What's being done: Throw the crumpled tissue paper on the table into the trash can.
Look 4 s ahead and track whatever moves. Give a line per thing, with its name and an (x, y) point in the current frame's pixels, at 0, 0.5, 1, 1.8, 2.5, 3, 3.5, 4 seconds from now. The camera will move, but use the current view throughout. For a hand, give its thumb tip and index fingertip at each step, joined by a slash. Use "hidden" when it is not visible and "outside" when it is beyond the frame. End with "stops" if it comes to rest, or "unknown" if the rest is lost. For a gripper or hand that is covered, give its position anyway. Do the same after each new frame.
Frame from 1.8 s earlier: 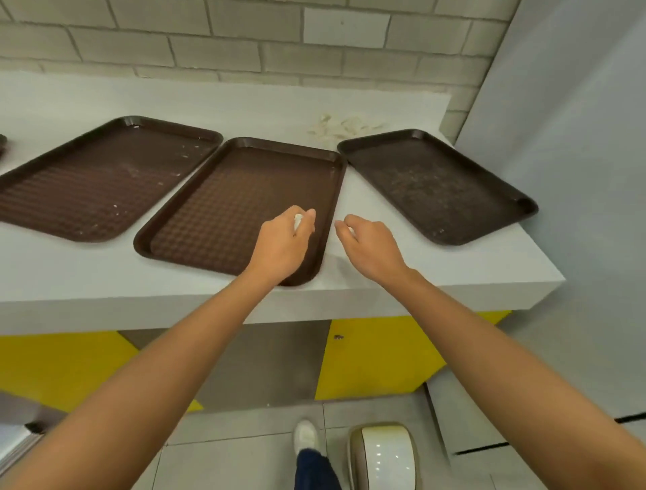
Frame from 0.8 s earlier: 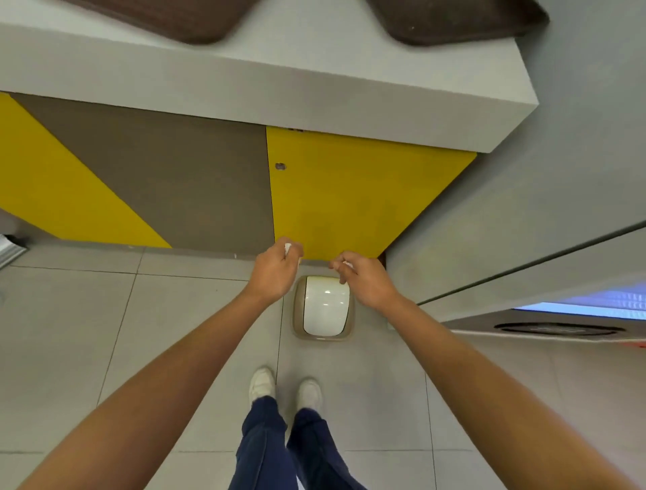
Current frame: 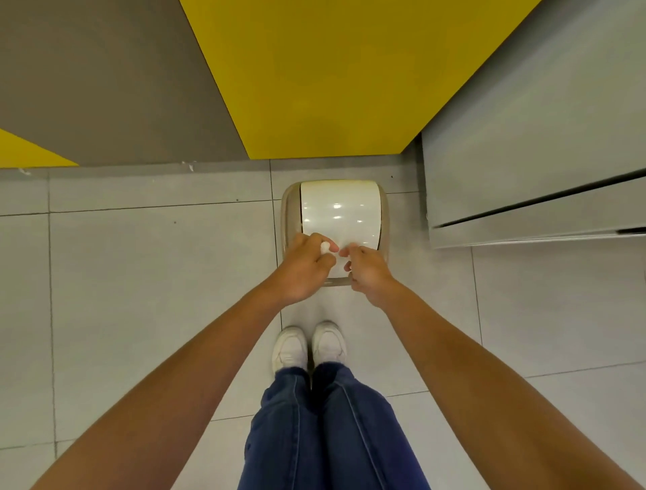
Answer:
small crumpled white tissue: (325, 248) (338, 253) hidden hidden hidden hidden hidden hidden
small trash can with white swing lid: (339, 222) (342, 204) (342, 205) (340, 219) (340, 219) (340, 219) hidden hidden
left hand: (328, 250)/(336, 244) (334, 267)/(337, 259) (331, 265)/(348, 240) (330, 178)/(341, 157) unknown
right hand: (354, 249)/(338, 256) (343, 233)/(336, 241) (352, 239)/(343, 245) (412, 134)/(380, 143) unknown

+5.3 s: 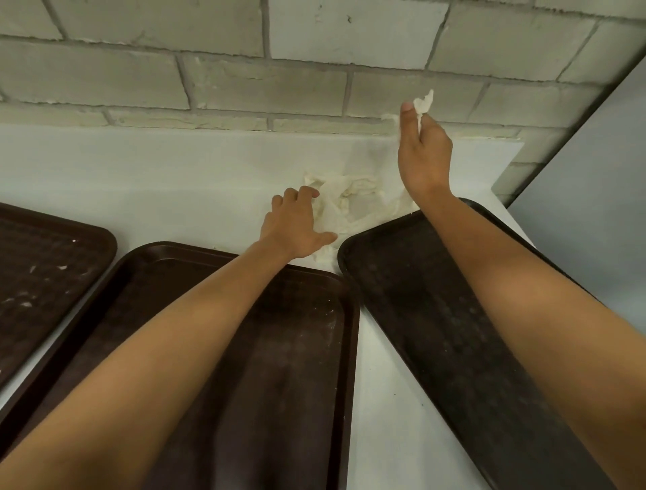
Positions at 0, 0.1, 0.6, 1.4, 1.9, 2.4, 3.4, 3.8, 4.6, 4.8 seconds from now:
torn white tissue: (423, 105) (425, 109) (394, 187) (399, 231) (410, 260) (370, 299) hidden outside outside outside
large crumpled white tissue: (332, 204) (332, 204) (326, 204) (298, 184) (289, 203) (278, 321) hidden outside outside outside
left hand: (335, 232)/(314, 190) (331, 232)/(312, 196) (293, 194)/(296, 191) (289, 165)/(288, 170) (297, 167)/(281, 178) (273, 271)/(257, 294) unknown
right hand: (406, 106)/(407, 143) (409, 110)/(413, 147) (377, 147)/(374, 175) (368, 165)/(382, 194) (372, 182)/(389, 217) (351, 278)/(382, 307) unknown

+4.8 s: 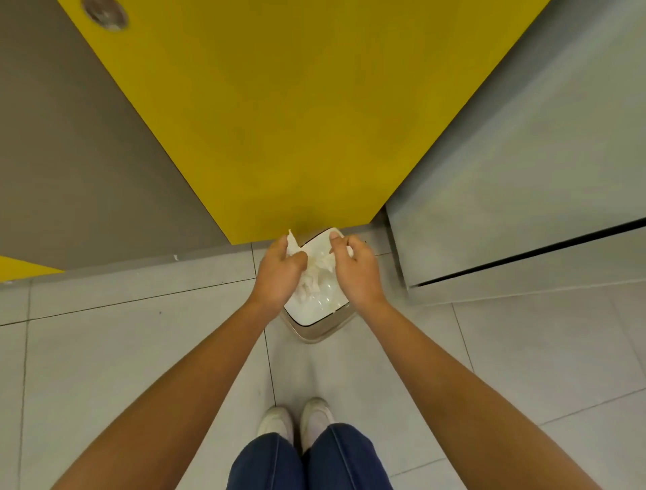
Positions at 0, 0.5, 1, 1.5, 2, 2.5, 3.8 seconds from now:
torn white tissue: (345, 258) (304, 295) (311, 283) hidden hidden hidden hidden
large crumpled white tissue: (307, 268) (301, 280) (300, 276) (298, 297) hidden hidden hidden
small trash can with white swing lid: (318, 283) (337, 263) (341, 262) (336, 266) (325, 268) stops
left hand: (302, 260)/(304, 255) (305, 296)/(307, 287) (299, 301)/(307, 276) (300, 308)/(305, 288) (282, 298)/(290, 270) (145, 139)/(214, 67) unknown
right hand: (333, 234)/(330, 255) (305, 303)/(299, 287) (313, 309)/(307, 286) (314, 318)/(305, 301) (331, 310)/(311, 285) (366, 66)/(321, 41) unknown

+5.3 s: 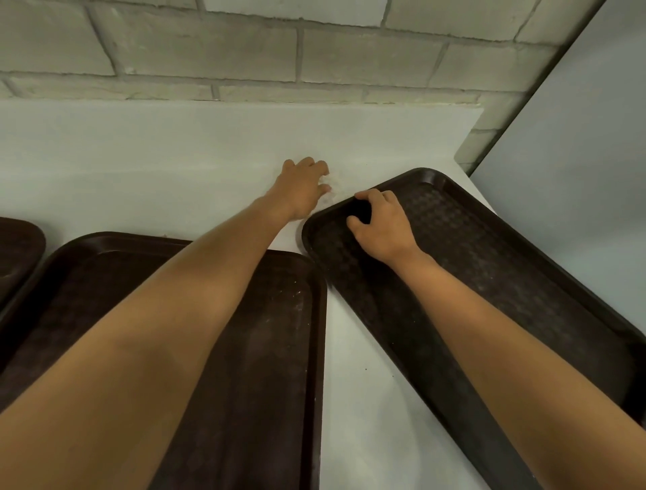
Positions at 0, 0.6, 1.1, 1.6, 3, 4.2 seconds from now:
crumpled white tissue scrap: (329, 188) (295, 181) (265, 233) outside outside outside
left hand: (328, 182)/(323, 171) (287, 178)/(284, 198) (258, 214)/(264, 226) (233, 483)/outside outside outside
right hand: (348, 214)/(358, 189) (341, 221)/(346, 199) (329, 255)/(335, 226) (296, 472)/(307, 410) outside outside

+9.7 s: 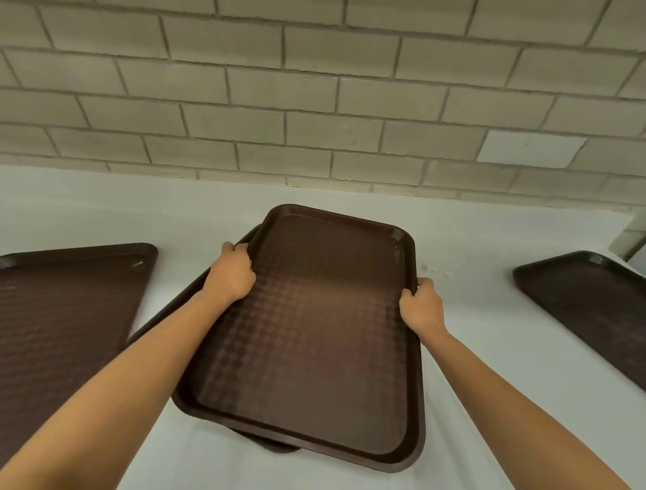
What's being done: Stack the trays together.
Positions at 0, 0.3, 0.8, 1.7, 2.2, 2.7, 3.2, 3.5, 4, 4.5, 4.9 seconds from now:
brown plastic tray: (317, 323) (288, 319) (277, 324) (267, 320) (281, 324) (319, 334) (325, 337) stops
brown plastic tray with white specks: (227, 323) (227, 323) (227, 323) (227, 323) (261, 322) (313, 338) (322, 341) stops
left hand: (247, 263)/(246, 252) (228, 259)/(228, 261) (221, 266)/(223, 255) (214, 263)/(218, 253) (221, 278)/(221, 266) (248, 299)/(239, 282) (250, 301)/(243, 283) (249, 302)/(243, 287) (248, 298)/(244, 284) (271, 280)/(271, 259) (255, 280)/(253, 262)
right hand: (408, 289)/(412, 282) (380, 291)/(384, 285) (367, 296)/(378, 290) (355, 300)/(369, 296) (370, 301)/(380, 297) (399, 312)/(406, 296) (401, 317)/(410, 297) (402, 319)/(409, 307) (407, 312)/(411, 302) (403, 302)/(412, 289) (346, 293)/(348, 277)

